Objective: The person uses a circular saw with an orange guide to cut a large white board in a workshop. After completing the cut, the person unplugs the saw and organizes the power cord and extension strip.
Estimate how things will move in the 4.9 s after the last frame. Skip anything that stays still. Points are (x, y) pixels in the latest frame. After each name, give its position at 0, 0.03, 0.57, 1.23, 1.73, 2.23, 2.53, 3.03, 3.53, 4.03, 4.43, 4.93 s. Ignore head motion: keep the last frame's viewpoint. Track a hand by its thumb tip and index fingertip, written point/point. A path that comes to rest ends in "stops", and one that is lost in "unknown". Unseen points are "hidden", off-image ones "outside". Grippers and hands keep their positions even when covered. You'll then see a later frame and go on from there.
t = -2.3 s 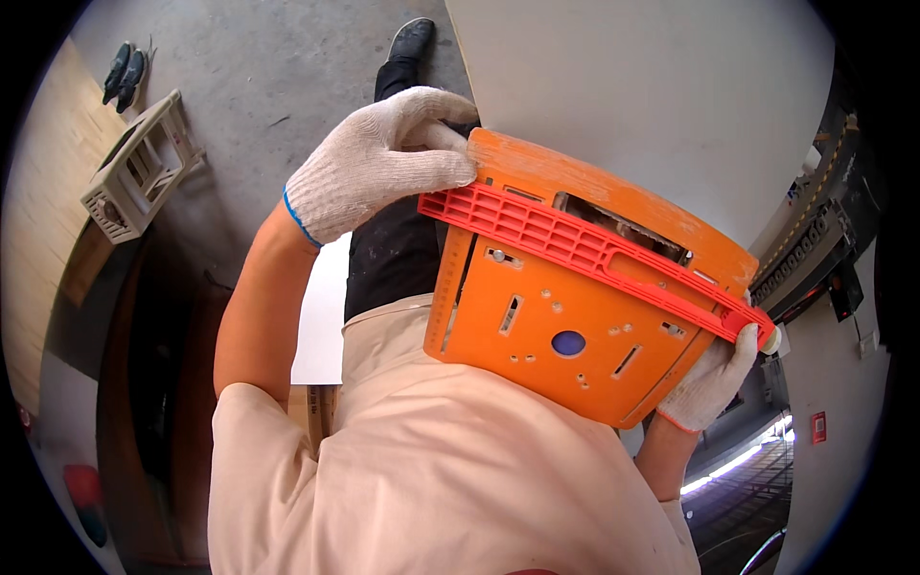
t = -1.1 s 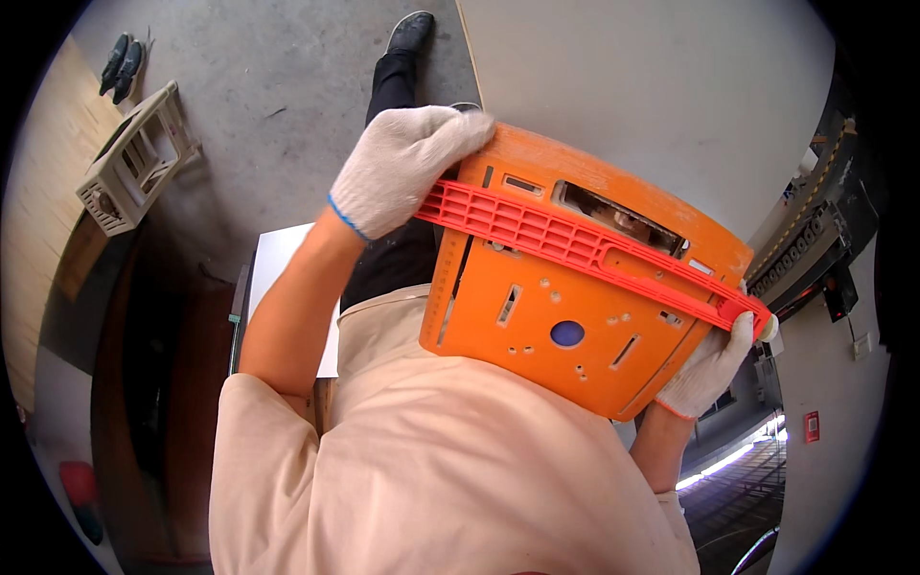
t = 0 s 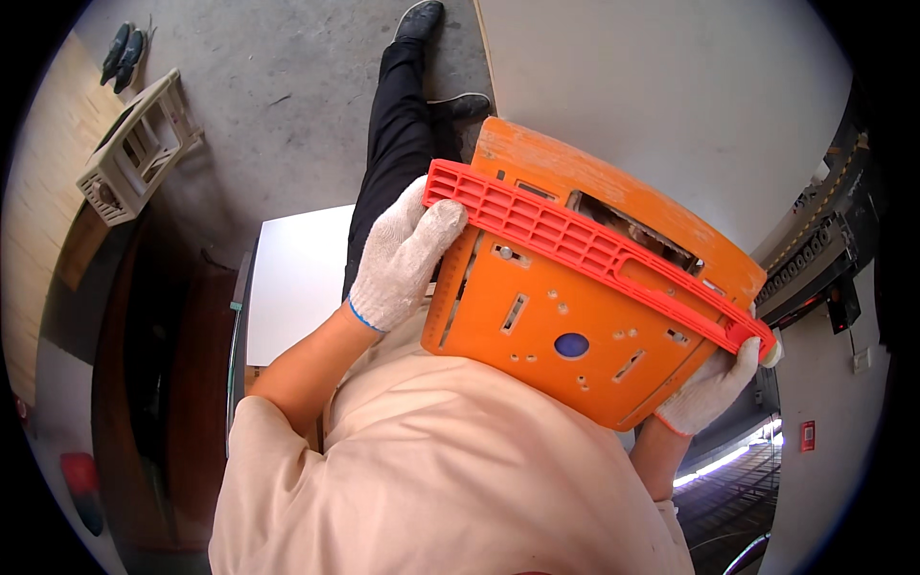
left hand: (455, 200)/(470, 186) (456, 201)/(471, 187) (453, 196)/(467, 186) (448, 198)/(467, 184) (445, 200)/(465, 188) (452, 194)/(471, 185) (452, 192)/(470, 182) (453, 192)/(470, 180) (452, 189)/(470, 181) (445, 191)/(458, 180) (405, 187)/(430, 183) (402, 180)/(428, 172)
right hand: (755, 341)/(740, 296) (755, 342)/(741, 296) (752, 346)/(739, 300) (752, 345)/(739, 302) (753, 344)/(738, 299) (755, 344)/(739, 298) (754, 346)/(739, 300) (756, 348)/(740, 298) (753, 347)/(740, 301) (750, 345)/(736, 299) (738, 341)/(720, 299) (733, 335)/(725, 297)

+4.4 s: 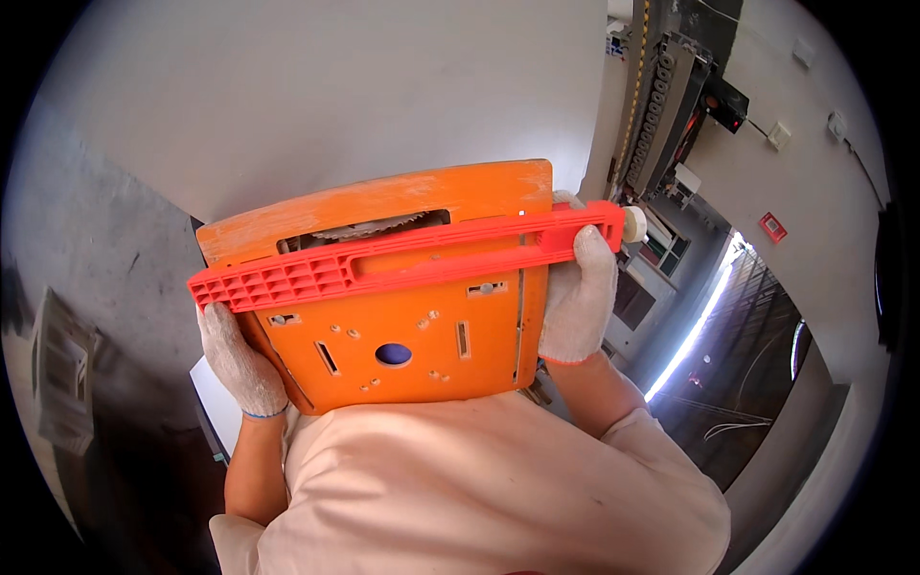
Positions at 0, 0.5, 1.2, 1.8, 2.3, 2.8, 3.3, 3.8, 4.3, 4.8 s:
right hand: (589, 228)/(548, 199) (575, 229)/(546, 196) (576, 225)/(535, 197) (614, 222)/(566, 188) (634, 246)/(616, 196) (633, 238)/(613, 198) (635, 238)/(619, 194) (538, 248)/(534, 225) (563, 235)/(547, 211) (584, 228)/(544, 200)

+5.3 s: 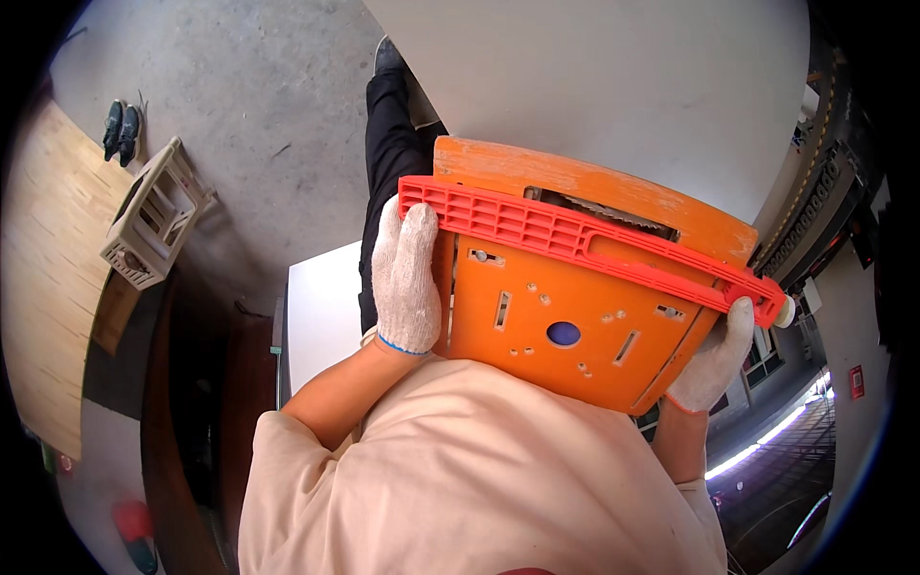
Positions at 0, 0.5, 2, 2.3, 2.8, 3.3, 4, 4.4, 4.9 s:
circular saw with orange base plate: (578, 272) (577, 272) (559, 265) (579, 271) (581, 271) stops
left hand: (419, 205)/(439, 195) (416, 203)/(437, 196) (398, 203)/(416, 191) stops
right hand: (746, 300)/(721, 265) (747, 303)/(725, 265) (772, 312)/(773, 268) (770, 325)/(775, 283) (771, 314)/(760, 289) (769, 312)/(767, 284) (771, 314)/(758, 296) (763, 322)/(769, 276) (772, 314)/(769, 276)

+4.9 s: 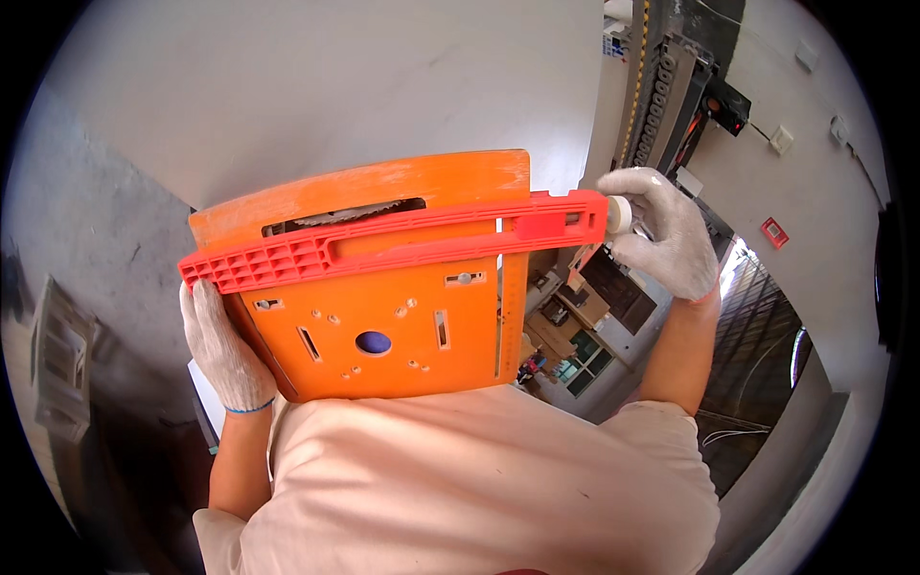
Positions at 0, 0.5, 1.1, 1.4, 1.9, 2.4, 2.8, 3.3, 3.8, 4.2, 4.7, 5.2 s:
circular saw with orange base plate: (369, 277) (380, 271) (363, 284) (366, 283) (369, 277) (354, 283) (358, 283) (359, 283) (353, 269) (339, 256) (385, 280) (487, 218)
red guide fence with white knob: (367, 244) (374, 243) (369, 244) (369, 241) (375, 242) (357, 249) (361, 245) (363, 245) (354, 204) (334, 171) (420, 227) (435, 233)
left hand: (200, 285)/(217, 268) (198, 284)/(213, 270) (201, 280)/(220, 266) (206, 280)/(226, 262) (204, 281)/(231, 266) (201, 282)/(217, 261) (201, 282)/(218, 261) (204, 279)/(219, 260) (194, 267)/(212, 246) (182, 248)/(212, 219) (193, 199)/(237, 171) (656, 9)/(562, 7)
right hand: (616, 226)/(598, 190) (610, 228)/(592, 209) (619, 208)/(605, 217) (617, 196)/(606, 193) (618, 201)/(610, 202) (587, 209)/(598, 200) (603, 202)/(608, 191) (590, 196)/(601, 200) (555, 156)/(518, 196) (454, 202)/(428, 225) (484, 257)/(468, 231) (504, 253)/(500, 220)

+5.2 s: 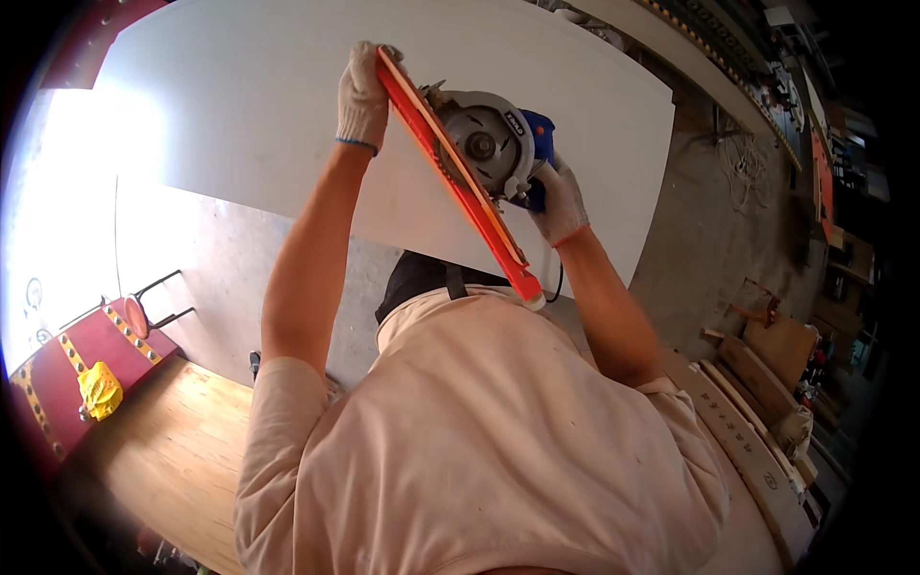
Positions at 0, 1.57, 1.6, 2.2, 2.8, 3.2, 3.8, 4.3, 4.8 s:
circular saw with orange base plate: (471, 149) (472, 137) stops
red guide fence with white knob: (453, 175) (451, 163) (454, 163) (444, 150) stops
left hand: (361, 48)/(392, 59) (485, 216)/(438, 177) (498, 222)/(444, 182) (502, 214)/(439, 178) (488, 218)/(438, 174) (486, 218)/(438, 173) (479, 223)/(432, 179) stops
right hand: (528, 165)/(520, 150) (513, 176)/(500, 199) (512, 176)/(501, 199) (505, 190)/(513, 176) (493, 202)/(495, 174) (493, 203)/(493, 175) (498, 203)/(495, 175) (496, 202)/(495, 175) (500, 203)/(505, 172)

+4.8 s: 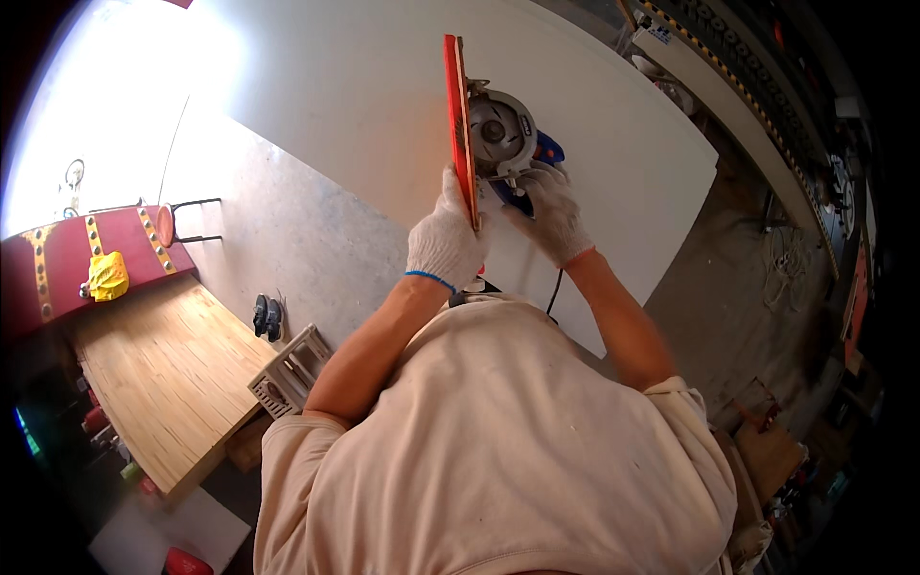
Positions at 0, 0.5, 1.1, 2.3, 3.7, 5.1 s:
circular saw with orange base plate: (492, 135) (492, 136) (484, 138) (488, 139) (466, 135) (462, 96)
red guide fence with white knob: (459, 144) (459, 145) (455, 146) (457, 148) (435, 147) (419, 109)
left hand: (479, 216)/(442, 170) (481, 218)/(442, 167) (476, 216)/(446, 165) (477, 215)/(448, 163) (485, 221)/(450, 173) (410, 280)/(403, 272)
right hand: (507, 208)/(519, 181) (502, 189)/(521, 185) (507, 192)/(518, 200) (526, 183)/(509, 193) (523, 223)/(522, 222) (480, 426)/(469, 420)

